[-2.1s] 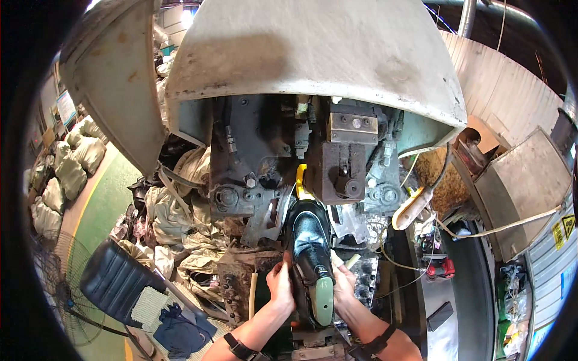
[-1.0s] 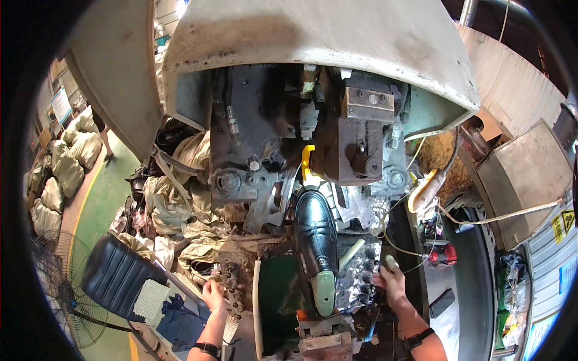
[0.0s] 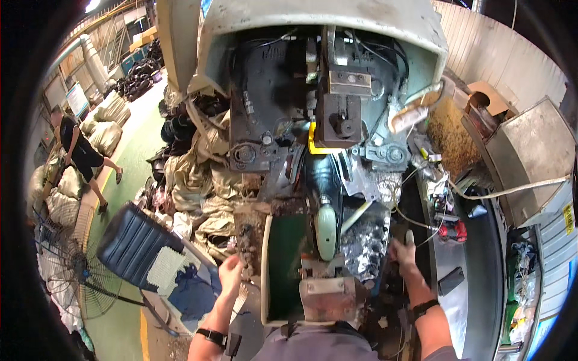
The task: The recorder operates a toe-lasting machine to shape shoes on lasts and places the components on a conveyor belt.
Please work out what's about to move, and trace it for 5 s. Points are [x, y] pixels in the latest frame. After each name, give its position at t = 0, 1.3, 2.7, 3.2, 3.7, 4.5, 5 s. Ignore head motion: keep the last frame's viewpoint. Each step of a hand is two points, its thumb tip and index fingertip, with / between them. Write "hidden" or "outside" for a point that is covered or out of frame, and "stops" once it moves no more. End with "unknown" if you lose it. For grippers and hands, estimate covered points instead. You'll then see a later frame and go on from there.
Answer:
black leather shoe on green last: [323, 199] [315, 200] [324, 210] [324, 210] [325, 201] [430, 324] outside
left hand: [243, 263]/[238, 256] [330, 229]/[302, 196] [326, 213]/[316, 195] [241, 265]/[242, 260] [283, 232]/[282, 219] [430, 291]/[428, 277] [453, 336]/[450, 332]
right hand: [393, 240]/[405, 234] [361, 236]/[364, 231] [366, 236]/[368, 227] [345, 241]/[369, 219] [313, 243]/[348, 216] outside/[450, 350] outside

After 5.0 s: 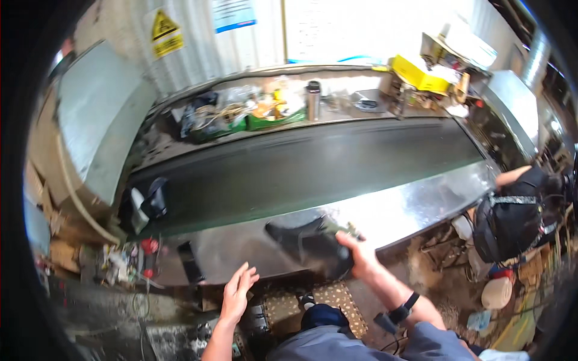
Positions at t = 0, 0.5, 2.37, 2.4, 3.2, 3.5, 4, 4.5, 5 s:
black leather shoe on green last: [312, 244] [409, 146] [409, 146] [409, 146] [409, 146] [409, 146] [409, 146] [409, 146] hidden
black leather shoe upper: [156, 199] [156, 199] [280, 217] [281, 218] [275, 261] [272, 254] [282, 267] [268, 287] [197, 358]
green shoe last: [138, 209] [138, 209] hidden hidden [254, 226] [283, 276] [303, 292] [291, 316] outside
left hand: [243, 276]/[244, 267] [227, 301]/[226, 298] [171, 219]/[168, 201] [179, 223]/[176, 205] [246, 226]/[250, 231] [241, 218]/[242, 223] [272, 239]/[257, 240] [234, 252]/[232, 257] [137, 360]/[147, 359]
right hand: [342, 235]/[344, 224] [339, 193]/[340, 193] [288, 222]/[305, 211] [293, 224]/[307, 213] [294, 299]/[288, 283] [273, 289]/[292, 247] [308, 310]/[307, 277] [287, 289]/[295, 261] [191, 349]/[185, 340]

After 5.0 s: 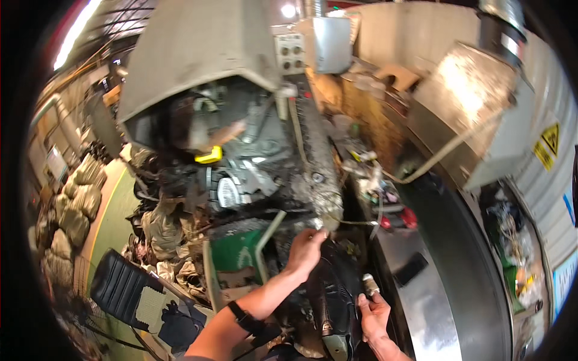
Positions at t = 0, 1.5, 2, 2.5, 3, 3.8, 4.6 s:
black leather shoe upper: [334, 293] [237, 212] stops
green shoe last: [336, 346] [220, 234] stops
left hand: [322, 232]/[322, 240] [230, 228]/[238, 234] [225, 227]/[233, 230] [217, 289]/[219, 297] [198, 261]/[196, 258] [200, 252]/[196, 248] [255, 239]/[222, 215]
right hand: [359, 298]/[362, 288] [264, 223]/[264, 220] [267, 224]/[266, 224] [338, 248]/[345, 249] [324, 238]/[334, 233] [282, 246]/[293, 238] [286, 252]/[300, 255]

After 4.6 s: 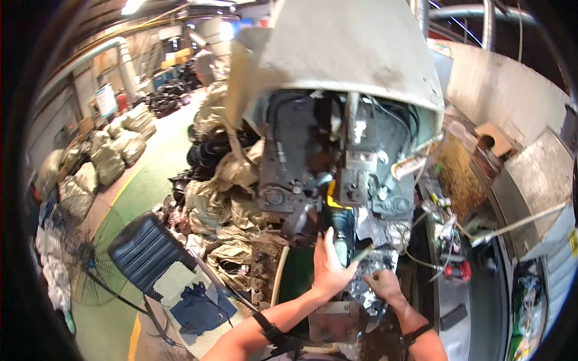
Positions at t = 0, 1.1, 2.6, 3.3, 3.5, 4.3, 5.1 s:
black leather shoe upper: [340, 226] [340, 226] [340, 226] [336, 232] [334, 244] [419, 350] hidden
green shoe last: [340, 251] [340, 251] [340, 251] [337, 257] [351, 254] outside hidden
left hand: [356, 263]/[329, 229] [348, 260]/[327, 228] [307, 265]/[313, 256] [278, 288]/[282, 285] [295, 271]/[294, 259] [433, 327]/[429, 327] [436, 327]/[436, 317]
right hand: [365, 277]/[374, 282] [365, 274]/[369, 273] [376, 267]/[379, 262] [323, 268]/[358, 248] [334, 268]/[365, 246] outside outside

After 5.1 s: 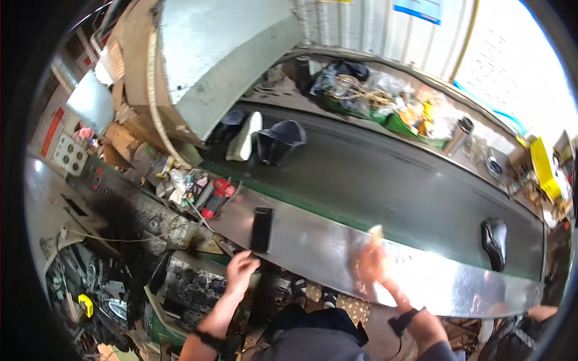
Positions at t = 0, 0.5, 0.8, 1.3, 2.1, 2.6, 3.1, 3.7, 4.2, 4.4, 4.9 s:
black leather shoe upper: [281, 142] [293, 139] [364, 258] [370, 251] [334, 266] [331, 269] [328, 281] [199, 345] [139, 323] [139, 309] [145, 309]
green shoe last: [245, 137] [245, 137] [258, 134] [288, 179] [348, 298] [344, 306] [338, 316] outside [167, 348] [164, 331] [170, 332]
left hand: [257, 262]/[250, 253] [299, 169]/[304, 164] [272, 155]/[257, 136] [271, 203]/[281, 181] [334, 220]/[332, 222] [330, 229]/[321, 228] [319, 240]/[312, 239] [143, 328]/[151, 324] [132, 347]/[134, 338] [137, 333]/[140, 327] [143, 330]/[144, 323]
right hand: [374, 251]/[373, 249] [362, 290]/[367, 280] [365, 291]/[376, 280] [384, 278]/[392, 270] [336, 312]/[357, 300] [340, 321]/[362, 290] [335, 324]/[355, 286] [196, 336]/[194, 322] [144, 325]/[140, 311] [141, 313]/[139, 299] [144, 311]/[144, 299]

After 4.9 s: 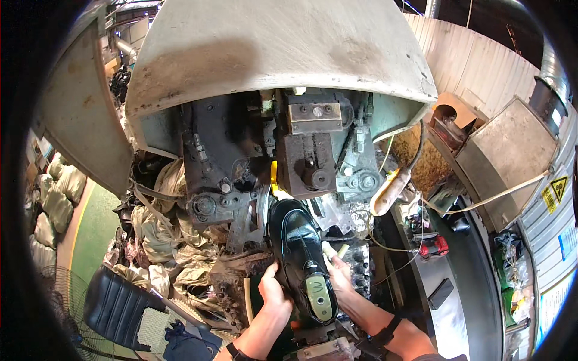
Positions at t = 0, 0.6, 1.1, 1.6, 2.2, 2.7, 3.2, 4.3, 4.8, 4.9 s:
left hand: [277, 262]/[287, 259] [264, 260]/[272, 262] [248, 268]/[254, 268] [278, 259]/[286, 262] [276, 260]/[284, 259] [273, 255]/[280, 257] [227, 298]/[221, 293] [220, 309]/[210, 302] [285, 279]/[262, 258] [320, 278]/[283, 252]
right hand: [320, 257]/[322, 246] [329, 253]/[330, 249] [336, 257]/[338, 253] [322, 254]/[324, 242] [320, 251]/[321, 242] [321, 244]/[322, 242] [380, 271]/[380, 269] [374, 288]/[385, 281] [358, 270]/[368, 257] [349, 275]/[360, 261]

